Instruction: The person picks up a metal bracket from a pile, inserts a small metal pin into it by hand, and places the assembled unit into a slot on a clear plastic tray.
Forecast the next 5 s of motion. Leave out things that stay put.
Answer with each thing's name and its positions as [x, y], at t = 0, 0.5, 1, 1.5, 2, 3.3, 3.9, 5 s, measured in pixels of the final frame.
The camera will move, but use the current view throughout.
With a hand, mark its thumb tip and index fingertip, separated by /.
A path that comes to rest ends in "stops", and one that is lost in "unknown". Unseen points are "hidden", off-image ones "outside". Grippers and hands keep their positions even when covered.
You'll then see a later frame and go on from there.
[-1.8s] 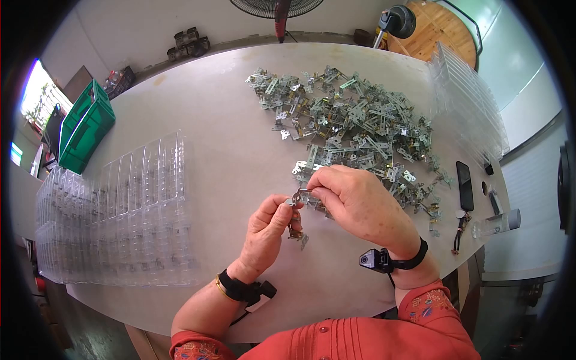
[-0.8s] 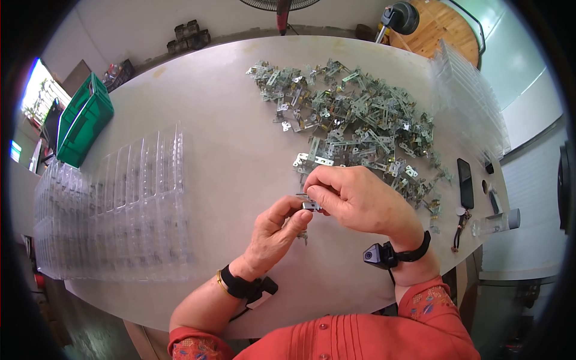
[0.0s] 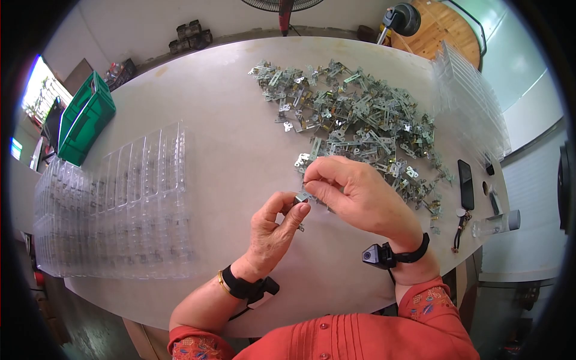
metal bracket: [301, 205] [300, 212] [306, 196] [292, 177] [295, 179] [278, 188] [272, 197] [154, 194]
thin metal pin tool: [305, 184] [303, 184] [315, 163] [300, 187] [301, 188] [290, 280] [292, 274] [293, 271]
left hand: [306, 209]/[304, 203] [290, 199]/[298, 197] [289, 199]/[318, 203] [277, 189]/[293, 187] [283, 193]/[291, 186] [268, 180]/[282, 188] [270, 197]/[270, 206] [154, 212]/[150, 209]
right hand: [316, 186]/[317, 182] [313, 185]/[315, 181] [323, 167]/[326, 168] [313, 191]/[313, 186] [314, 193]/[318, 187] [298, 274]/[296, 274] [300, 271]/[301, 271] [300, 269]/[299, 270]

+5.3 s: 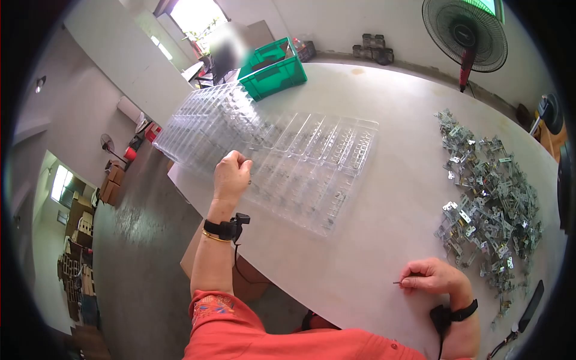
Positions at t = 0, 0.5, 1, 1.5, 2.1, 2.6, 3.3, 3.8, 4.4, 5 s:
metal bracket: [248, 178] [252, 166] [256, 168] hidden hidden hidden hidden hidden hidden hidden
metal bracket: [462, 204] [462, 204] [462, 204] [462, 204] [462, 204] [468, 202] [474, 217] [437, 227] [427, 223] [429, 223]
thin metal pin tool: [398, 283] [398, 282] [398, 282] [396, 282] [398, 285] [399, 286] [398, 285] [399, 285] [448, 220] [445, 223]
left hand: [250, 161]/[245, 161] [252, 167]/[246, 167] [255, 170]/[248, 170] [263, 164]/[255, 164] [468, 221]/[461, 213] [465, 204]/[450, 200] [473, 200]/[466, 199] [432, 215]/[438, 221] [427, 210]/[428, 221] [429, 213]/[427, 221]
right hand: [404, 282]/[402, 284] [404, 282]/[402, 284] [404, 282]/[402, 285] [405, 280]/[403, 284] [404, 285]/[402, 287] [407, 287]/[404, 288] [406, 286]/[403, 287] [407, 285]/[404, 288] [452, 228]/[449, 231] [449, 234]/[451, 224]

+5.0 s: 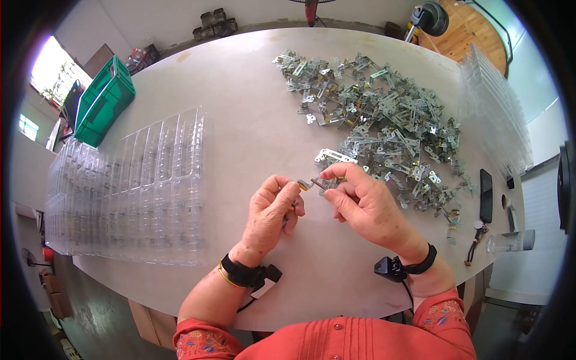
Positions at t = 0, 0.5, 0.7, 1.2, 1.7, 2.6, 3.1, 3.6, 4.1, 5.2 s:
metal bracket: [298, 194] [310, 197] [313, 201] [292, 197] [298, 195] [304, 198] [315, 209] [305, 216] [299, 221] [304, 206]
thin metal pin tool: [319, 184] [318, 190] [321, 189] [323, 182] [324, 183] [328, 191] [327, 195] [325, 199] [323, 204] [320, 193]
left hand: [293, 182]/[297, 191] [309, 197]/[307, 201] [316, 202]/[314, 205] [285, 180]/[295, 191] [290, 183]/[296, 194] [297, 188]/[302, 196] [305, 201]/[310, 211] [307, 198]/[312, 209] [292, 189]/[308, 209] [297, 191]/[312, 196]
right hand: [331, 195]/[329, 181] [328, 197]/[328, 197] [331, 193]/[334, 193] [333, 189]/[334, 191] [333, 190]/[336, 191] [336, 192]/[334, 187] [336, 193]/[330, 202] [344, 191]/[344, 192] [332, 210]/[334, 204] [335, 198]/[330, 195]

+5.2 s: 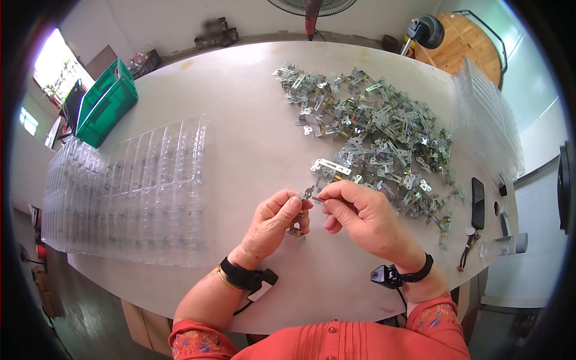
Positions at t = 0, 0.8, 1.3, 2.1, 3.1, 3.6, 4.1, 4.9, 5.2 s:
metal bracket: [301, 211] [305, 216] [308, 221] [302, 217] [317, 219] [323, 227] [317, 219] [312, 196] [312, 194]
thin metal pin tool: [316, 198] [316, 205] [317, 212] [321, 194] [320, 204] [318, 206] [324, 200] [326, 193] [317, 206]
left hand: [294, 197]/[308, 202] [306, 208]/[311, 213] [318, 220]/[318, 220] [294, 199]/[308, 208] [317, 223]/[320, 219] [328, 239]/[320, 233] [316, 219]/[318, 216] [299, 203]/[311, 198] [303, 207]/[307, 199]
right hand: [330, 203]/[325, 200] [331, 207]/[327, 200] [327, 216]/[328, 210] [332, 201]/[330, 194] [339, 205]/[327, 202] [328, 211]/[326, 207] [330, 204]/[330, 203] [339, 198]/[335, 191] [332, 210]/[330, 206]

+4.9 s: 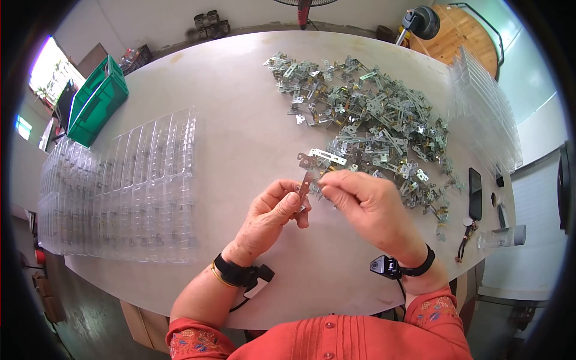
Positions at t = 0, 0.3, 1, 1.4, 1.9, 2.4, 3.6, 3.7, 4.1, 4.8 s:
metal bracket: [305, 186] [306, 185] [301, 182] [283, 178] [282, 176] [276, 184] [109, 170] [110, 169] [113, 167] hidden
thin metal pin tool: [320, 184] [311, 197] [308, 204] [295, 248] [295, 255] stops
left hand: [292, 194]/[304, 189] [297, 198]/[301, 189] [294, 194]/[300, 189] [280, 181]/[289, 182] [278, 183]/[274, 188] [276, 191]/[263, 189] [107, 169]/[105, 170] [108, 170]/[106, 170] [112, 169]/[107, 172] [218, 173]/[212, 168]
right hand: [333, 188]/[330, 181] [327, 201]/[324, 197] [320, 211]/[325, 209] [309, 243]/[309, 243] [306, 253]/[307, 256] stops

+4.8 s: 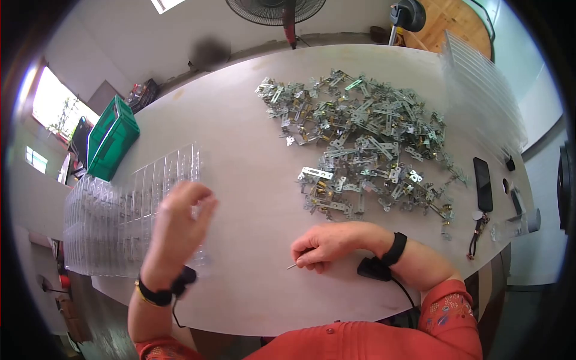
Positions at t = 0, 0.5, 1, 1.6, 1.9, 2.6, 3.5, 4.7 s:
metal bracket: [317, 173] [315, 171] [315, 181] [326, 169] [316, 188] [291, 219] [279, 213] [294, 211]
thin metal pin tool: [292, 266] [299, 273] [301, 272] [298, 271] [298, 272] hidden [289, 190] [290, 207]
left hand: [211, 200]/[206, 197] [306, 176]/[319, 163] [310, 181]/[322, 173] [314, 178]/[320, 167] [312, 199]/[313, 189] [281, 212]/[295, 201] [269, 196]/[284, 206] [296, 215]/[300, 218]
right hand: [299, 264]/[304, 267] [309, 269]/[308, 269] [312, 269]/[312, 271] [308, 270]/[307, 271] [308, 271]/[309, 271] [305, 274]/[310, 275] [300, 198]/[299, 193] [300, 216]/[302, 208]

